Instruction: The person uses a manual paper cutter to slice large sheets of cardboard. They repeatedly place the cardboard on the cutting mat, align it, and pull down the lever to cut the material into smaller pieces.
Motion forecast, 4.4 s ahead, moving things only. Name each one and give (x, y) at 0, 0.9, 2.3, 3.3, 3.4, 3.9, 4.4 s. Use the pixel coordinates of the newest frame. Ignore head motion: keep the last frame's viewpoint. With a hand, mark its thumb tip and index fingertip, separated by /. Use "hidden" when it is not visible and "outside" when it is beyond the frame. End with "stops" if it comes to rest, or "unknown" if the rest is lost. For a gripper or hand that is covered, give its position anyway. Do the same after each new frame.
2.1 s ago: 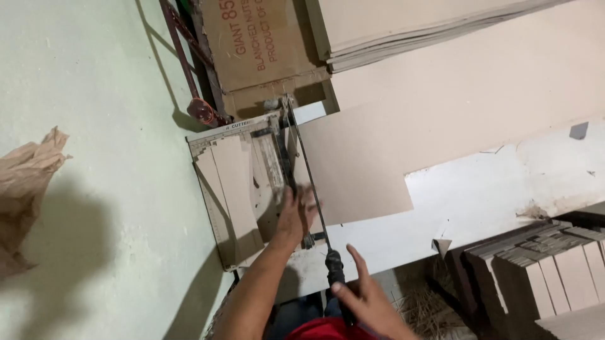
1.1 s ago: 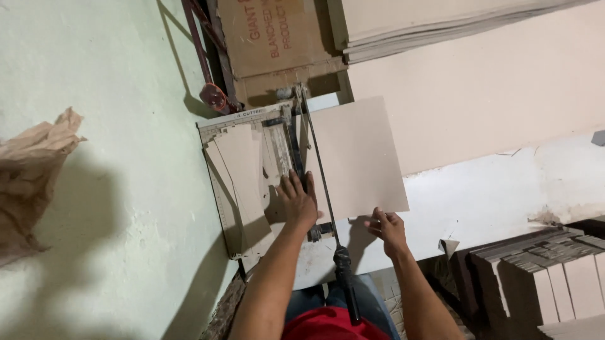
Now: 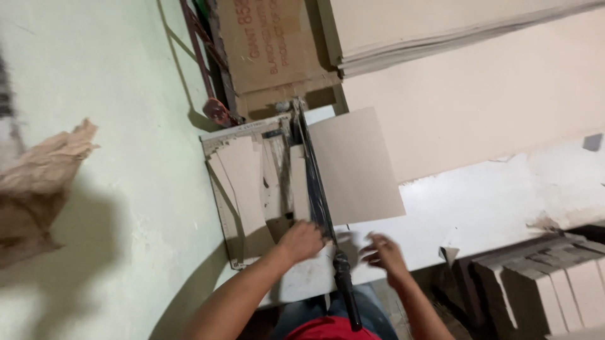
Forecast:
short beige cardboard sheet: (357, 167) (342, 168) (353, 171) (338, 169) stops
left hand: (317, 242)/(314, 241) (322, 218)/(307, 180) (274, 241)/(281, 236) (314, 220)/(303, 177) (313, 221)/(302, 178) (305, 213)/(307, 176) (309, 247)/(306, 251)
right hand: (370, 231)/(368, 237) (368, 213)/(365, 225) (392, 205)/(393, 194) (317, 281)/(344, 240) (320, 282)/(345, 242) (332, 273)/(342, 244) (360, 208)/(378, 194)

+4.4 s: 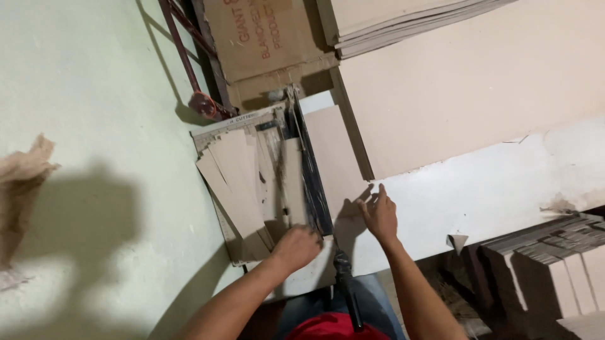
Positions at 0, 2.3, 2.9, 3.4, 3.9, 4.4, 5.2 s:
paper cutter lever with black handle: (337, 242) (337, 242) (337, 242) (337, 242) (333, 228) (337, 242) (337, 242)
short beige cardboard sheet: (338, 162) (334, 168) (334, 185) (314, 172) (325, 170) (325, 170) (322, 163)
left hand: (310, 244)/(307, 248) (310, 243)/(307, 252) (272, 228)/(280, 216) (314, 212)/(302, 175) (309, 215)/(302, 172) (310, 203)/(314, 205) (263, 236)/(265, 234)
right hand: (361, 202)/(379, 186) (342, 206)/(359, 187) (349, 207)/(351, 202) (339, 194)/(338, 187) (334, 270)/(343, 240) (338, 247)/(342, 232) (329, 188)/(344, 176)

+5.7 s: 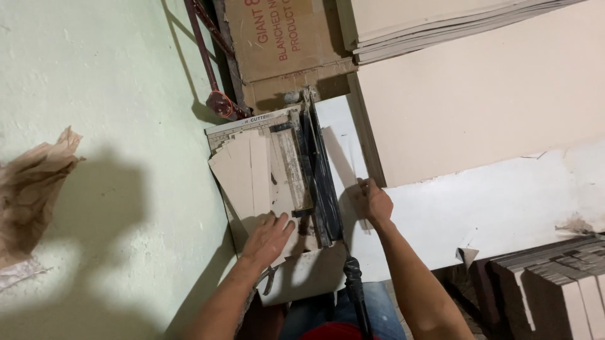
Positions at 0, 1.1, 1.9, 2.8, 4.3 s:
short beige cardboard sheet: (346, 179) (338, 188) (320, 182) (324, 181) hidden
left hand: (284, 236)/(288, 229) (332, 223)/(331, 221) (323, 220)/(315, 183) (327, 225)/(327, 185) (280, 195)/(234, 181)
right hand: (357, 196)/(364, 188) (347, 205)/(346, 193) (342, 203)/(338, 196) (338, 294)/(359, 252) (408, 284)/(423, 255)

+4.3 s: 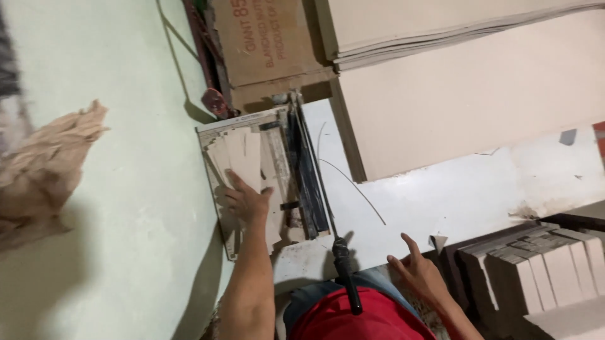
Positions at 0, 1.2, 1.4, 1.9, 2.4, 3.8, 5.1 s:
long beige cardboard sheet: (475, 94) (482, 91) (466, 133) (446, 150) (439, 142) (412, 140) (432, 137)
left hand: (270, 187)/(227, 173) (311, 158)/(291, 140) (304, 196)/(287, 180) (303, 215)/(296, 197) (312, 202)/(301, 182) (309, 201)/(300, 165) (305, 204)/(301, 164)
right hand: (390, 258)/(402, 235) (411, 160)/(413, 172) (386, 203)/(388, 213) (389, 213)/(395, 224) (362, 208)/(359, 218) (333, 196)/(331, 210) (329, 261)/(335, 233)

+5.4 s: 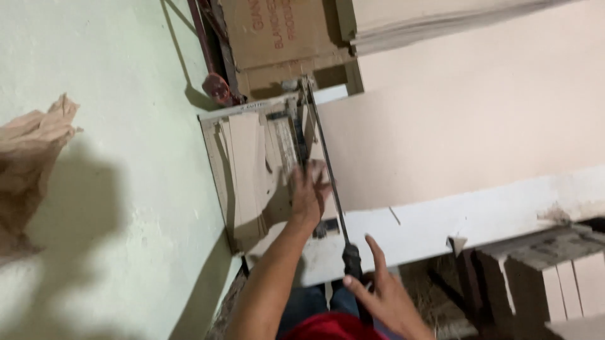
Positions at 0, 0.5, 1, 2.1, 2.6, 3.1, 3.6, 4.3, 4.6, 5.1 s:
long beige cardboard sheet: (468, 134) (478, 137) (472, 144) (481, 135) (473, 139) (462, 142) (471, 138) (471, 138) (471, 151) (464, 140)
left hand: (323, 199)/(331, 178) (270, 230)/(272, 228) (327, 205)/(316, 169) (321, 214)/(337, 194) (269, 225)/(276, 222) (334, 203)/(317, 169) (320, 202)/(317, 162) (310, 229)/(309, 232) (279, 208)/(271, 186) (280, 162)/(246, 141)
right hand: (344, 275)/(364, 235) (417, 192)/(425, 203) (398, 204)/(393, 213) (351, 272)/(363, 236) (415, 197)/(415, 207) (389, 203)/(383, 216) (343, 269)/(350, 236) (404, 208)/(409, 211) (415, 208)/(411, 222) (386, 200)/(381, 213)

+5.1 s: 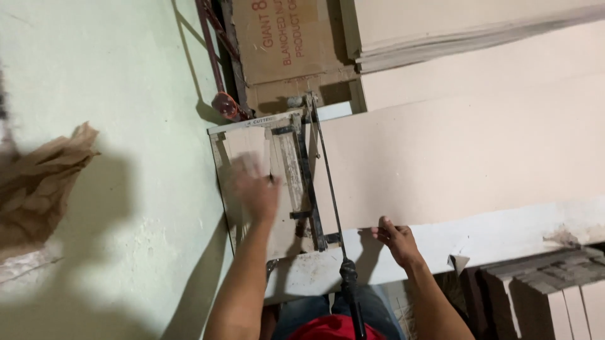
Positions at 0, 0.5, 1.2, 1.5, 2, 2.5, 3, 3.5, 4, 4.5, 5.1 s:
long beige cardboard sheet: (461, 161) (474, 161) (474, 161) (474, 161) (474, 161) (475, 176) (472, 161) (472, 161) (472, 161) (469, 167) (467, 158)
left hand: (281, 176)/(249, 156) (323, 210)/(316, 168) (327, 212)/(316, 170) (326, 214)/(319, 172) (294, 244)/(293, 248) (320, 229)/(317, 201) (324, 226)/(315, 183) (318, 222)/(319, 181) (287, 243)/(290, 243) (315, 219)/(314, 190) (325, 217)/(314, 183)
right hand: (384, 217)/(379, 229) (343, 259)/(353, 237) (339, 272)/(348, 249) (337, 275)/(348, 252) (404, 225)/(414, 229) (391, 231)/(388, 238) (359, 255)/(364, 240) (340, 282)/(350, 250) (402, 220)/(415, 226) (392, 223)/(391, 235) (333, 284)/(349, 249)

